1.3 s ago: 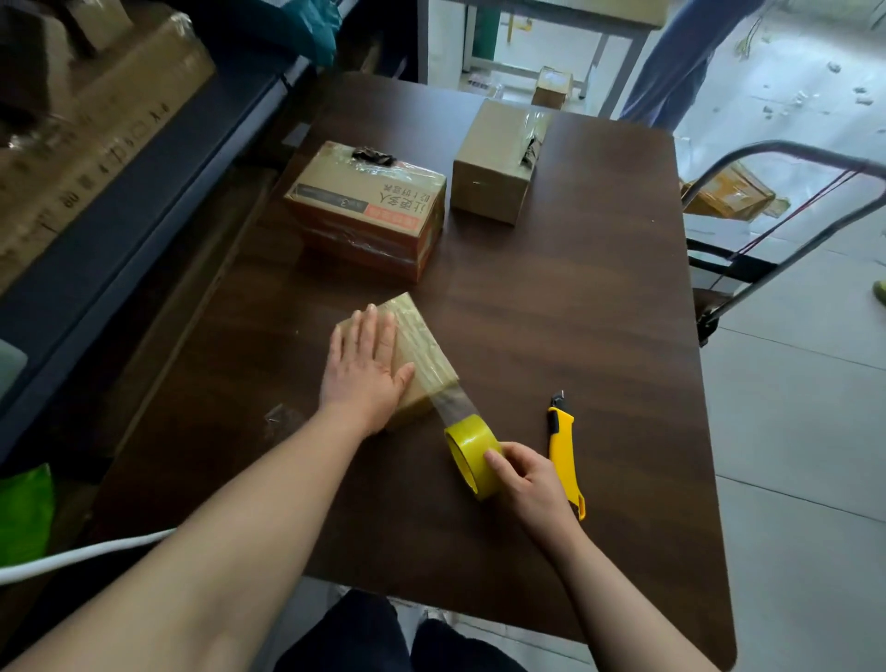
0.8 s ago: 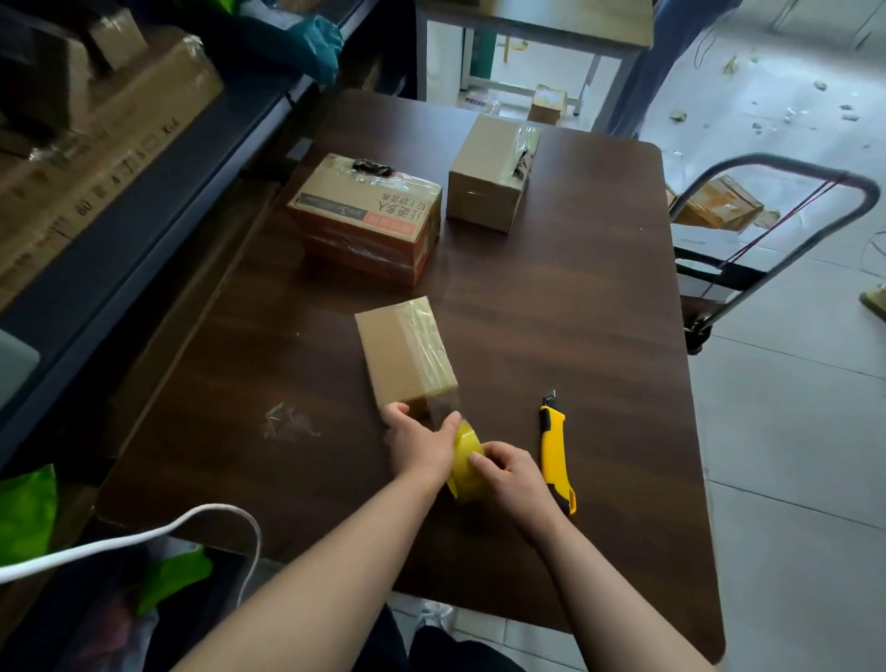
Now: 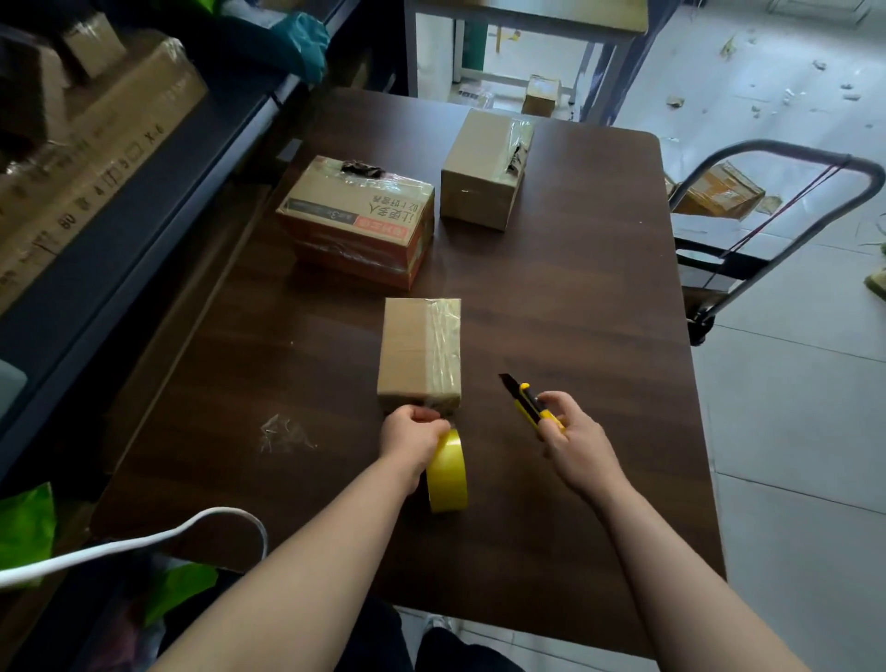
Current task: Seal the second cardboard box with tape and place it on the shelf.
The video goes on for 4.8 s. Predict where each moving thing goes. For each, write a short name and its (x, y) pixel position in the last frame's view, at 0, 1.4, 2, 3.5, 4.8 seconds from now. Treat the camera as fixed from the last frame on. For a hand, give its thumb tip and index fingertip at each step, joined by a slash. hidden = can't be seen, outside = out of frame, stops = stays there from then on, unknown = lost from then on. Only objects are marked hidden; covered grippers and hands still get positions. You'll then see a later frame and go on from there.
small plain cardboard box with white label: (419, 352) (430, 341) (427, 345) (451, 415) (457, 385)
yellow tape roll: (447, 471) (392, 472) (314, 433) (320, 438) (320, 438)
yellow and black utility knife: (539, 412) (517, 434) stops
left hand: (449, 420)/(440, 415) (405, 414)/(396, 423) (361, 442)/(373, 402) (423, 332)/(418, 358) (404, 333)/(424, 339)
right hand: (542, 418)/(533, 400) (462, 394)/(452, 350) (405, 396)/(466, 351) (485, 348)/(487, 380) (514, 336)/(493, 336)

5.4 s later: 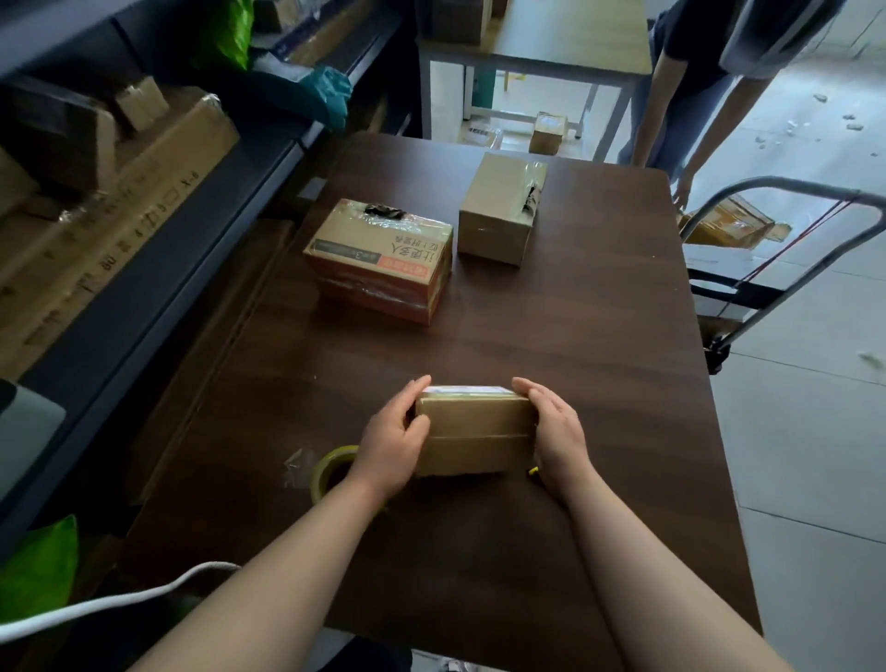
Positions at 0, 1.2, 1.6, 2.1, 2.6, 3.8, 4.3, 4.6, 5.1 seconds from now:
small plain cardboard box with white label: (475, 431) (470, 452) (475, 453) (458, 441) (435, 399) outside hidden hidden hidden
left hand: (423, 409)/(428, 374) (438, 420)/(447, 417) (437, 421)/(443, 413) (413, 441)/(394, 456) (405, 411)/(394, 405) outside unknown
right hand: (528, 393)/(512, 382) (479, 401)/(497, 406) (502, 369)/(515, 403) (475, 386)/(474, 416) (481, 394)/(494, 376) outside unknown

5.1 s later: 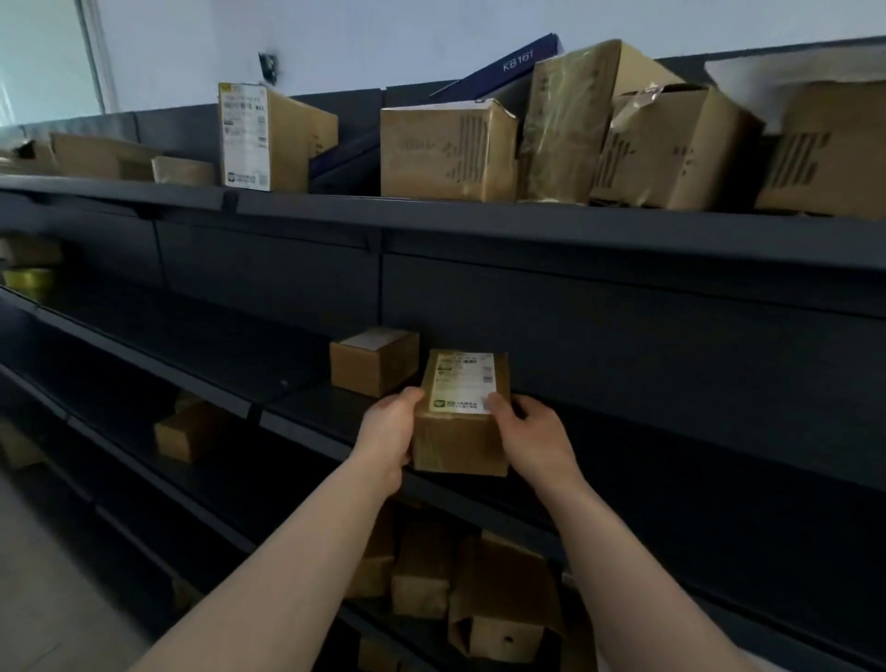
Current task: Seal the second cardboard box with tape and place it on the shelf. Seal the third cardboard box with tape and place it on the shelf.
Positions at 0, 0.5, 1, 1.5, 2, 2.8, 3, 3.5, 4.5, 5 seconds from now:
small plain cardboard box with white label: (461, 410) (455, 376) (445, 366) (427, 355) hidden hidden hidden hidden hidden hidden
left hand: (423, 388)/(432, 398) (429, 362)/(435, 368) (431, 353)/(437, 360) (503, 349)/(516, 329) outside unknown
right hand: (492, 386)/(489, 397) (473, 360)/(478, 372) (469, 357)/(479, 366) (545, 361)/(548, 370) outside unknown

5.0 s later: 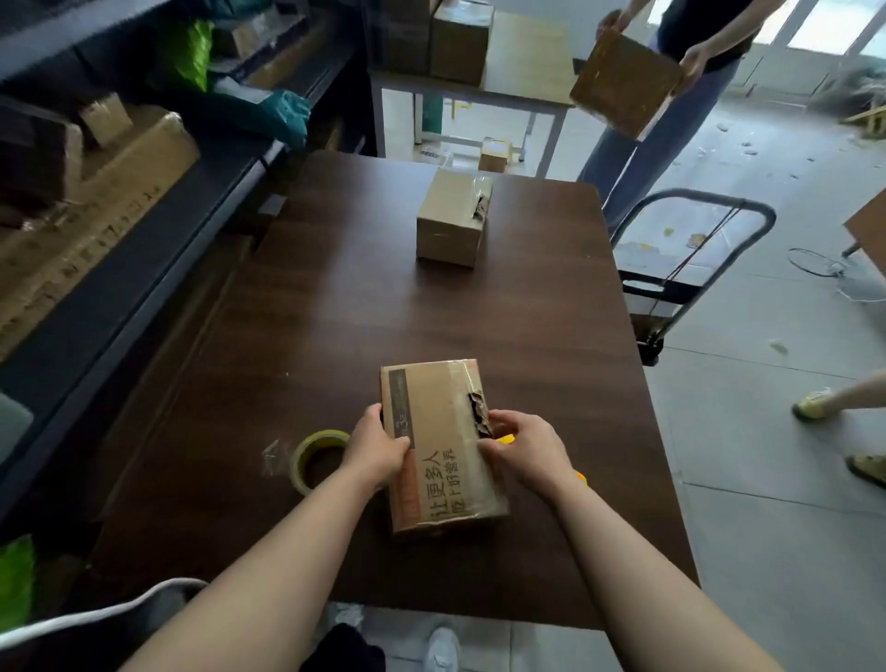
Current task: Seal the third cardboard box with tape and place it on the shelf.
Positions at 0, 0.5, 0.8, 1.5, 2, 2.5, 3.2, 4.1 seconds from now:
right hand: (480, 440)/(485, 411) (479, 429)/(484, 407) (493, 422)/(488, 413) (483, 447)/(483, 419) (483, 411)/(481, 382) (479, 428)/(471, 395) (487, 424)/(491, 394) (479, 412)/(467, 406)

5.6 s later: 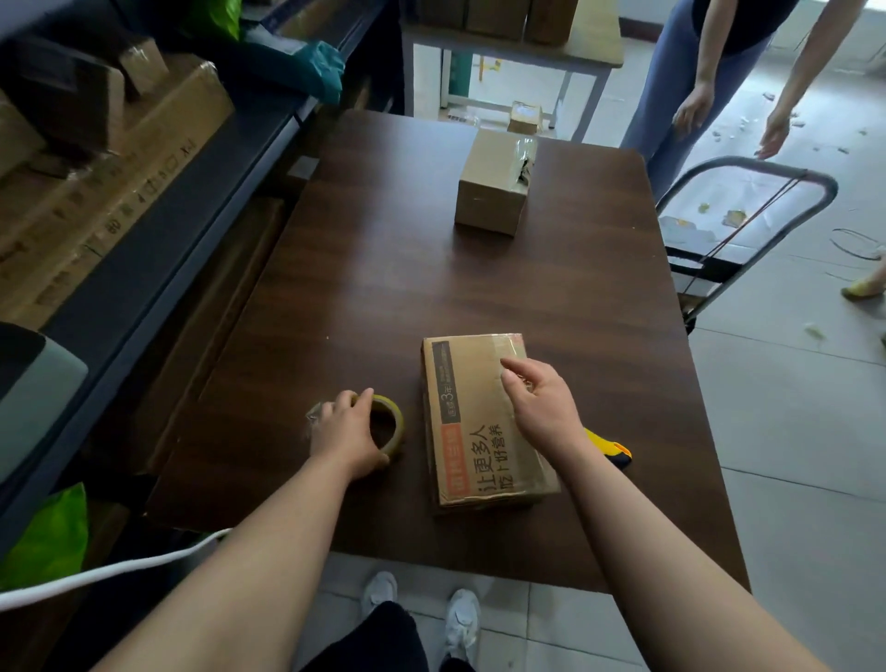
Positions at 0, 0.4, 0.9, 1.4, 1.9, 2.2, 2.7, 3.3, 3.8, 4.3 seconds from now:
yellow tape roll: (374, 428) (384, 334) (421, 329) (443, 355) (502, 366) (559, 384) (564, 451) (528, 404) stops
cardboard box with orange and black print: (487, 418) (481, 427) (481, 427) (481, 427) (481, 427) (481, 427) (481, 427) (454, 433) (463, 441) (466, 447)
left hand: (389, 452)/(366, 383) (399, 352)/(376, 319) (411, 317)/(403, 313) (433, 329)/(426, 334) (477, 320)/(467, 320) (522, 323)/(513, 323) (521, 349)/(504, 348) (445, 345)/(431, 351) (440, 348)/(432, 355) (438, 352)/(431, 356)
right hand: (503, 369)/(498, 356) (421, 367)/(417, 346) (442, 360)/(442, 333) (458, 378)/(453, 350) (515, 361)/(500, 351) (568, 368)/(562, 390) (581, 412)/(555, 438) (524, 367)/(546, 404) (504, 354)/(530, 387) (499, 362)/(528, 385)

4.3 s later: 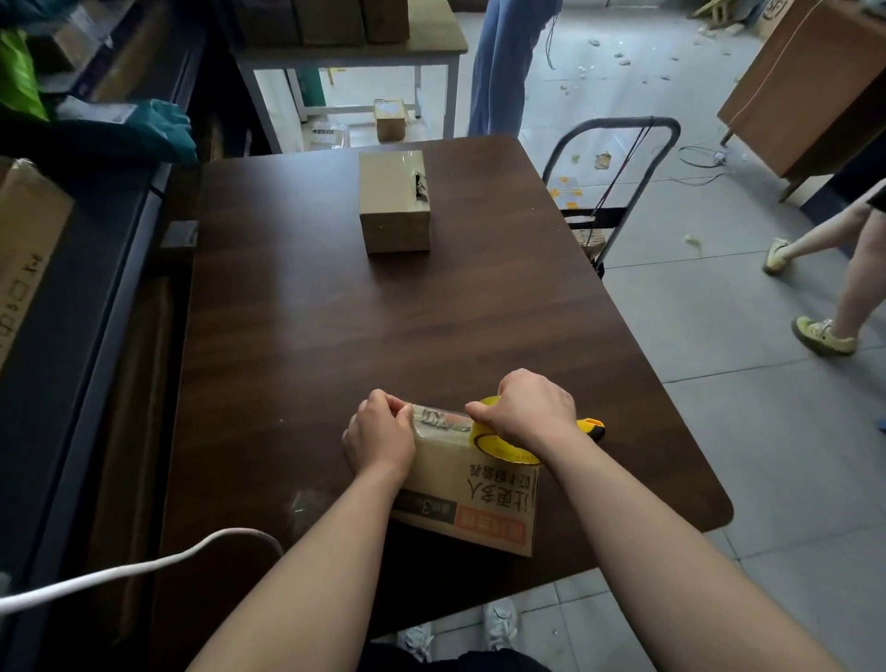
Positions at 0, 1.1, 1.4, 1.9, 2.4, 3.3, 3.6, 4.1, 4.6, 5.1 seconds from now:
yellow tape roll: (505, 432) (510, 436) (554, 448) (588, 467) (578, 478) (534, 483) (508, 469) (503, 476) (496, 471) (487, 483)
yellow and black utility knife: (587, 428) (587, 428) (587, 428) (587, 428) (587, 428) (587, 428) (587, 428) (587, 428) (587, 428) (567, 428)
cardboard box with orange and black print: (460, 479) (454, 475) (452, 473) (450, 473) (449, 475) (420, 446) (399, 424) (398, 411) (401, 400) (401, 400)
left hand: (404, 403)/(398, 410) (412, 450)/(418, 419) (408, 446)/(417, 412) (404, 450)/(414, 416) (401, 459)/(412, 421) (451, 423)/(439, 382) (441, 413)/(395, 370) (432, 400)/(399, 355) (474, 467)/(465, 477) (478, 448)/(449, 450)
right hand: (469, 398)/(503, 411) (484, 383)/(506, 415) (515, 406)/(543, 421) (537, 424)/(572, 436) (533, 438)/(569, 459) (509, 432)/(532, 467) (498, 427)/(513, 462) (502, 459)/(508, 479) (499, 464)/(492, 475) (535, 432)/(532, 407)

